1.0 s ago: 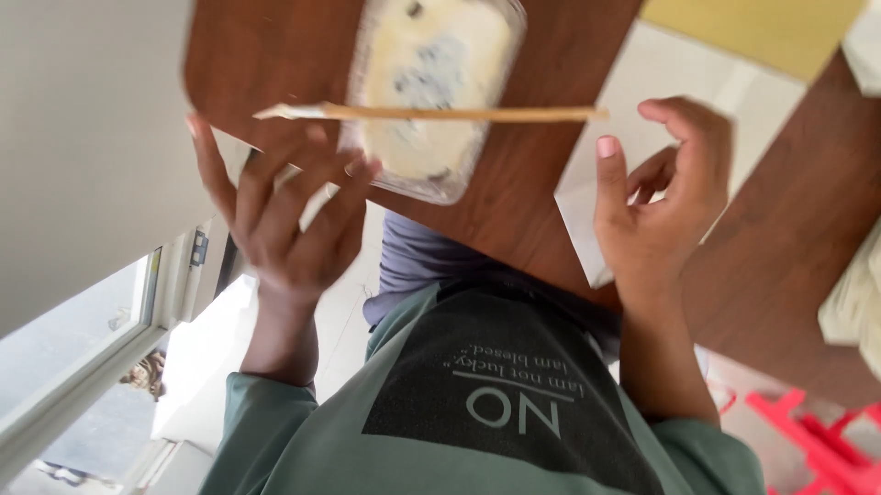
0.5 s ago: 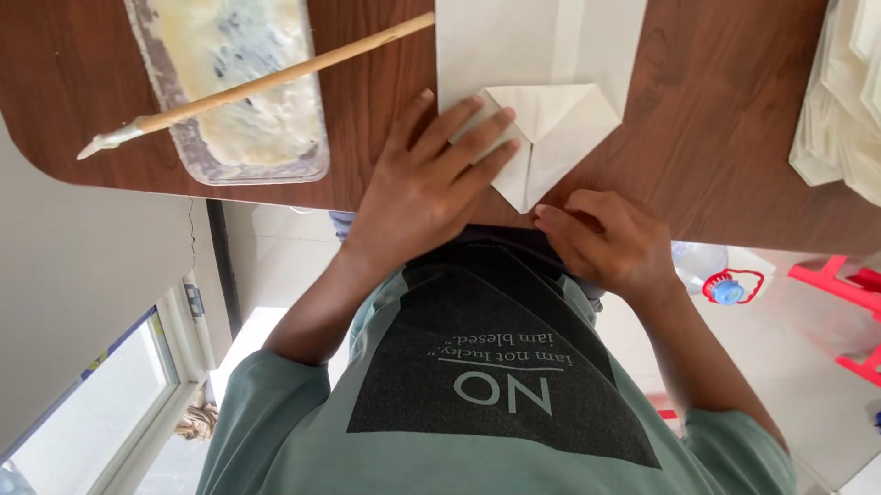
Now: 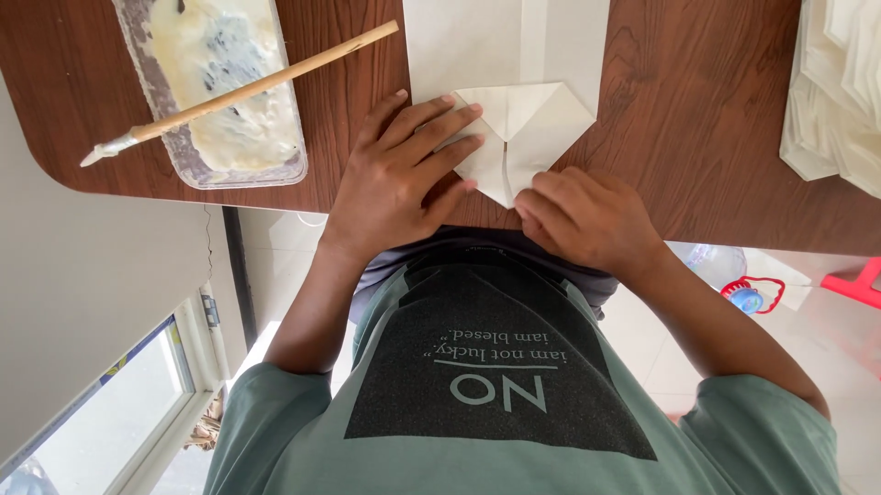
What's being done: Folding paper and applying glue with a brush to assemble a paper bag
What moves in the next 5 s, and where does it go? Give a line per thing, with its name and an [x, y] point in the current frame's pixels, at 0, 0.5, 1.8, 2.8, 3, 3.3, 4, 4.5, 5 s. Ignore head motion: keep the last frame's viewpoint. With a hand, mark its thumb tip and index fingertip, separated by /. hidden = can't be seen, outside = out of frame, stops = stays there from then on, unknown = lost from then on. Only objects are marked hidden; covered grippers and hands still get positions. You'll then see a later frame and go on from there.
white paper bag: [507, 76] [511, 43] [507, 40] [510, 51] [509, 55] [510, 57] [531, 163] [608, 211] [484, 298]
yellow cardboard template: hidden hidden hidden hidden hidden hidden [534, 9] [609, 7] [105, 186]
left hand: [475, 173]/[479, 139] [478, 164]/[468, 167] [472, 157]/[497, 141] [489, 151]/[483, 55] [484, 159]/[488, 88] [484, 159]/[495, 115] [484, 250]/[495, 252] [528, 272]/[482, 278] [206, 266]/[187, 215]
right hand: [527, 202]/[530, 199] [549, 174]/[552, 159] [534, 138]/[544, 131] [520, 134]/[538, 74] [506, 125]/[531, 81] [516, 124]/[541, 103] [553, 304]/[580, 327] [568, 295]/[546, 313] [552, 344]/[541, 324]

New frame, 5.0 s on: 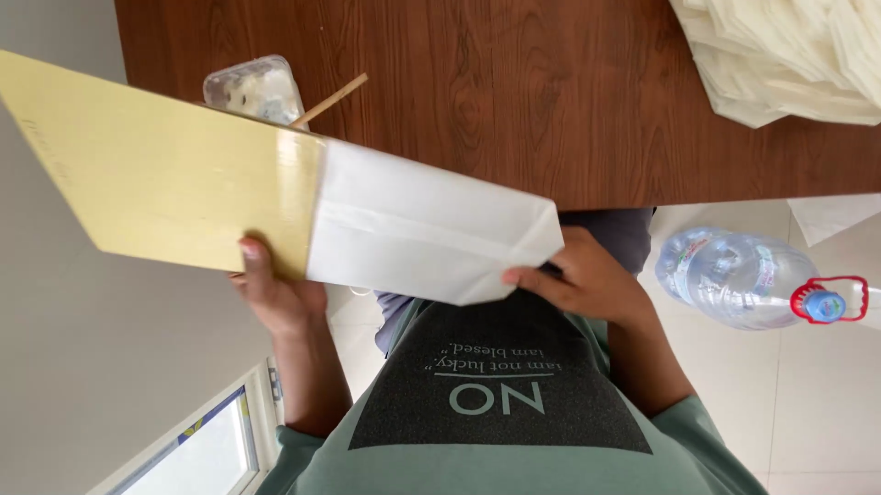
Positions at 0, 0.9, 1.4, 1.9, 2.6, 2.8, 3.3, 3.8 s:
white paper bag: [429, 224] [688, 130] [764, 102] [608, 79] [552, 45] [530, 39] [487, 72] [526, 90]
yellow cardboard template: [186, 179] [335, 108] [395, 79] [394, 26] stops
right hand: [506, 272]/[497, 260] [720, 219]/[715, 192] [671, 185]/[680, 147] [560, 191]/[547, 207] [536, 155]/[534, 147] [525, 161]/[524, 155] [503, 196]/[506, 204] [550, 199]/[541, 212]

